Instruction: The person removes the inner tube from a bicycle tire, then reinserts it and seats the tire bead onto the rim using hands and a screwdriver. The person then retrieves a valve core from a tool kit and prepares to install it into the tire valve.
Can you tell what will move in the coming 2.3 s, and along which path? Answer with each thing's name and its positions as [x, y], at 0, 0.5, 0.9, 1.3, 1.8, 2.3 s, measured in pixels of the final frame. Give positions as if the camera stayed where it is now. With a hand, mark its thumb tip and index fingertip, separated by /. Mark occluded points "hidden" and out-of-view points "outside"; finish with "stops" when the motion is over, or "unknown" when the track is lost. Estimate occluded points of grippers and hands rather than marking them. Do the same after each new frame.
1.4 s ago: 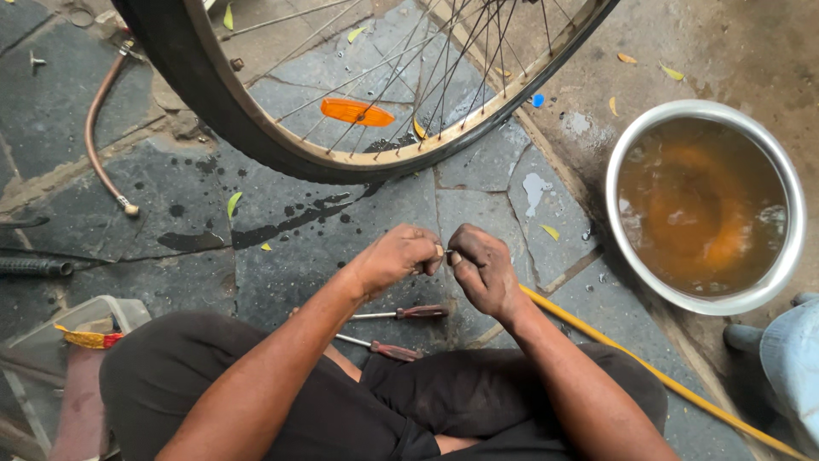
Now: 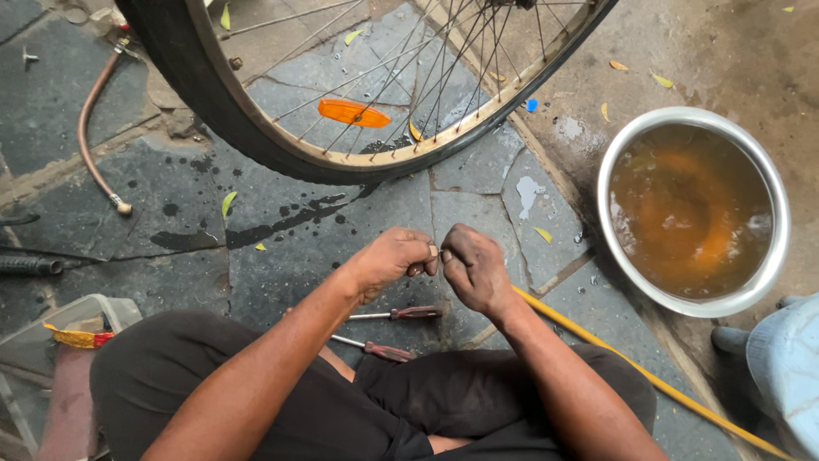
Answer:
small metal valve core: [439, 252] [441, 244] [443, 238] [438, 229] [384, 160] [309, 61]
left hand: [433, 253]/[431, 268] [435, 251]/[427, 252] [432, 244]/[427, 240] [430, 242]/[421, 240] [260, 130]/[231, 108] [271, 117]/[241, 96]
right hand: [448, 257]/[449, 255] [450, 246]/[447, 260] [447, 246]/[444, 232] [447, 246]/[439, 216] [417, 171]/[409, 167] [325, 46]/[324, 42]

